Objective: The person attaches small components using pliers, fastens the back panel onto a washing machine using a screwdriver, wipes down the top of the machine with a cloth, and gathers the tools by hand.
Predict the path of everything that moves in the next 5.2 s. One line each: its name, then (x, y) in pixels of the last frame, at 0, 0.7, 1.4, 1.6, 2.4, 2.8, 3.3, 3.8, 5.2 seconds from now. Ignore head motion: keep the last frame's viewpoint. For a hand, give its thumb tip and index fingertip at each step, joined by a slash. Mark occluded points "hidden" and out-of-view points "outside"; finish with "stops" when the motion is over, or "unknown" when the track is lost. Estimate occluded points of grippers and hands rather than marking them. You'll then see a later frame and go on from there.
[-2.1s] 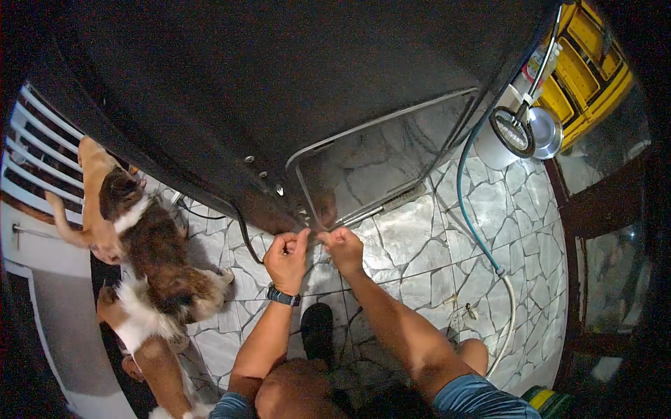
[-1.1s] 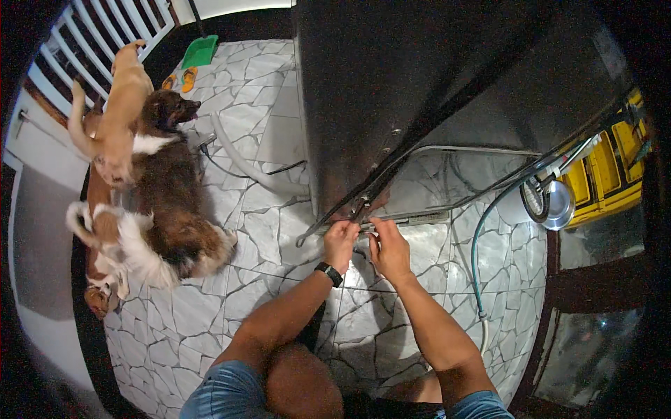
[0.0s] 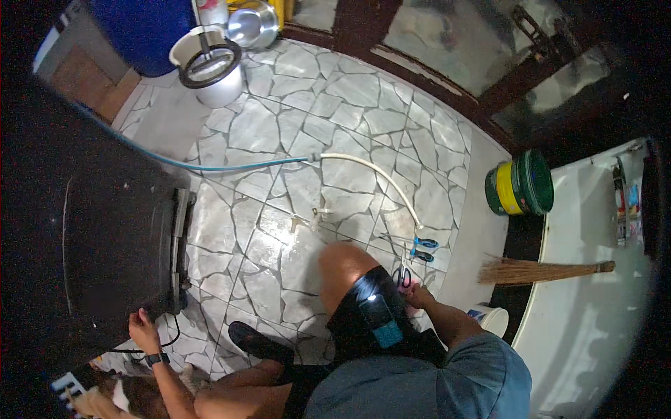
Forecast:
black and blue screwdriver: (413, 253) (426, 242) (208, 310) (204, 303) (207, 320) (211, 318) (211, 322) (203, 333) (220, 332)
left hand: (141, 307)/(141, 312) (144, 310)/(147, 320) (148, 305)/(140, 303) (146, 308)/(139, 305) (141, 306)/(139, 300) (140, 304)/(138, 298) (141, 300)/(139, 290) (171, 295)/(178, 291) (178, 292)/(175, 281)
right hand: (405, 295)/(409, 288) (429, 254)/(433, 237) (211, 319)/(215, 314) (205, 313)/(210, 312) (198, 317)/(204, 318) (199, 314)/(205, 312) (196, 314)/(201, 313) (192, 322)/(199, 323) (209, 320)/(210, 327)

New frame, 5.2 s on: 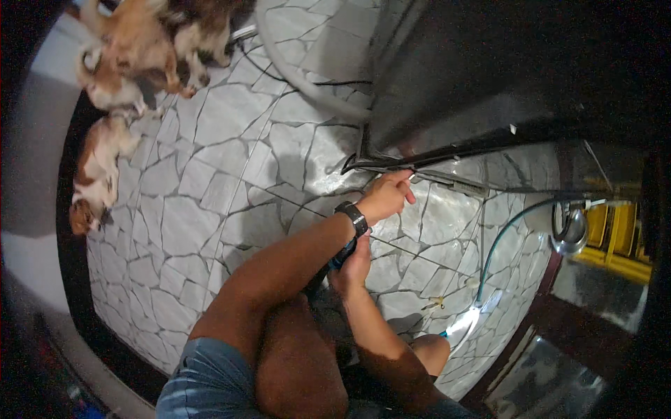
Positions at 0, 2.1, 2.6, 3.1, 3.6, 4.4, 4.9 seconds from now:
black and blue screwdriver: (351, 245) (378, 257) (366, 296) (372, 306) stops
black and blue screwdriver: hidden hidden hidden (414, 392) (407, 382) (386, 392) (389, 379)
left hand: (404, 186)/(411, 176) (460, 128)/(413, 62) (448, 119)/(405, 61) (416, 218)/(436, 195) (423, 319)/(424, 318) (373, 355)/(376, 356) (375, 360)/(376, 358)
right hand: (368, 229)/(347, 220) (370, 270)/(381, 264) (372, 307)/(380, 299) (399, 314)/(404, 306) (393, 384)/(402, 383) (373, 387)/(376, 389) (373, 379)/(379, 380)

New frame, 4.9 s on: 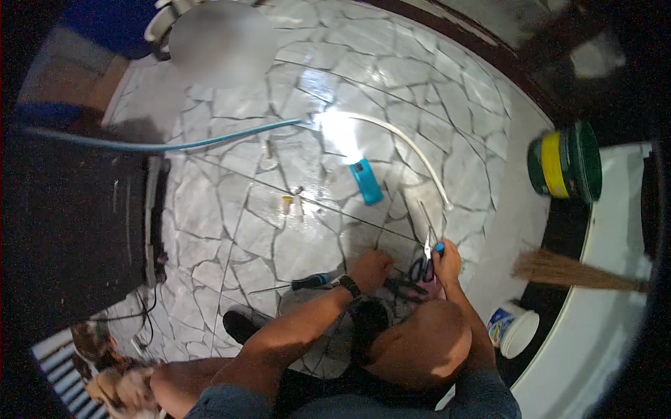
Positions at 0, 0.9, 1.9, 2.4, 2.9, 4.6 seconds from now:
black and blue screwdriver: (435, 237) (128, 219) (100, 185) (93, 178) (91, 174) (88, 176)
left hand: (387, 270)/(388, 264) (151, 220)/(160, 216) (95, 166)/(101, 160) (96, 165)/(97, 157) (96, 165)/(98, 155) (105, 171)/(107, 168)
right hand: (437, 252)/(442, 242) (160, 227)/(158, 207) (136, 182)/(134, 167) (124, 176)/(130, 162) (118, 164)/(126, 159) (126, 152)/(129, 151)

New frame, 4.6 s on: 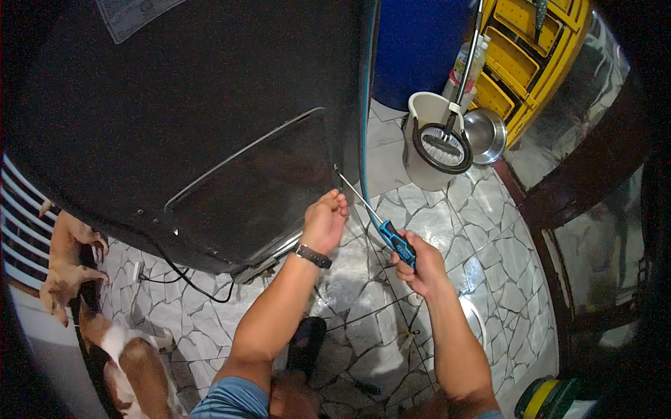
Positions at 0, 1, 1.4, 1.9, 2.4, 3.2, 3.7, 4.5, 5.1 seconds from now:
black and blue screwdriver: (381, 223) (386, 220) (339, 306) (283, 322) (281, 318) (267, 316) (267, 315) (256, 313) (260, 308)
left hand: (337, 192)/(340, 192) (273, 270)/(279, 265) (252, 268)/(261, 265) (227, 267)/(236, 263) (225, 263)/(234, 260) (220, 257)/(230, 252) (217, 256)/(227, 252) (221, 261)/(232, 256) (225, 260)/(232, 258)
right hand: (407, 237)/(403, 234) (397, 233)/(400, 229) (353, 313)/(354, 303) (296, 339)/(298, 330) (292, 337)/(298, 320) (281, 330)/(279, 325) (281, 328)/(280, 323) (268, 327)/(267, 329) (282, 320)/(265, 326)

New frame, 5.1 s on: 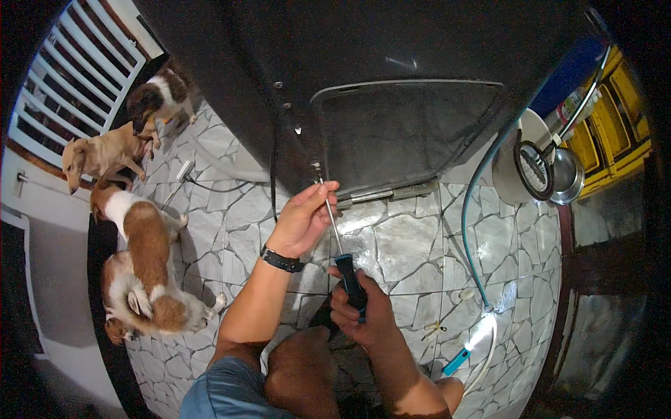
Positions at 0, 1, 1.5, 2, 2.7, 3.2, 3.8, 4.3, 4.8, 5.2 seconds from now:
black and blue screwdriver: (342, 252) (335, 250) (337, 248) (342, 245) (322, 252) (368, 301) (385, 311) (287, 265) (108, 388) outside
turquoise smartphone: (456, 361) (456, 361) (456, 361) (456, 361) (456, 361) (456, 361) (456, 358) outside hidden outside
left hand: (324, 188)/(331, 187) (320, 188)/(329, 189) (324, 183)/(331, 184) (325, 195)/(332, 188) (320, 195)/(334, 195) (391, 296)/(389, 296) (393, 322)/(394, 319) (302, 282)/(301, 272) (145, 382)/(143, 381) outside
right hand: (362, 273)/(339, 274) (347, 283)/(341, 272) (354, 281)/(348, 264) (354, 281)/(355, 273) (329, 275)/(319, 271) (433, 367)/(443, 359) (446, 360)/(462, 362) outside unknown

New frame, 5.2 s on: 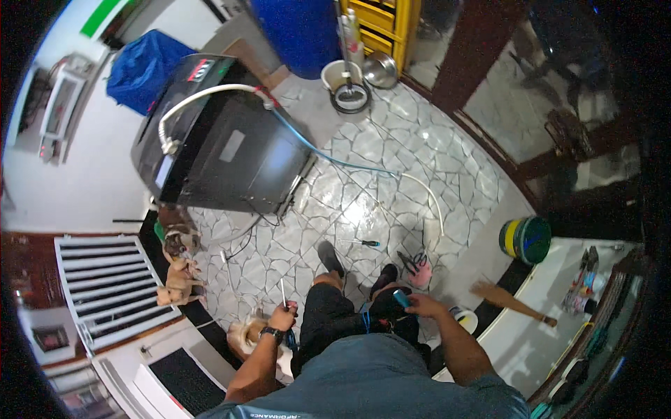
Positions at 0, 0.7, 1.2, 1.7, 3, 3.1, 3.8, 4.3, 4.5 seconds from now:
black and blue screwdriver: (285, 309) (140, 197) (149, 171) (157, 186) (232, 225) (250, 231) (345, 302) stops
turquoise smartphone: (404, 301) (368, 274) (397, 313) (375, 271) (350, 280) (350, 283) (381, 311) (361, 324) hidden
left hand: (297, 305)/(294, 306) (147, 188)/(143, 186) (150, 168)/(149, 166) (159, 182)/(154, 175) (240, 216)/(237, 195) (255, 228)/(256, 212) (334, 321)/(341, 319) (331, 313)/(331, 312) (330, 310)/(333, 310)
right hand: (406, 312)/(406, 299) (373, 272)/(368, 276) (401, 309)/(399, 313) (374, 271)/(378, 274) (360, 272)/(351, 272) (360, 274)/(351, 273) (387, 305)/(383, 301) (351, 336)/(372, 307) (353, 341)/(362, 326)

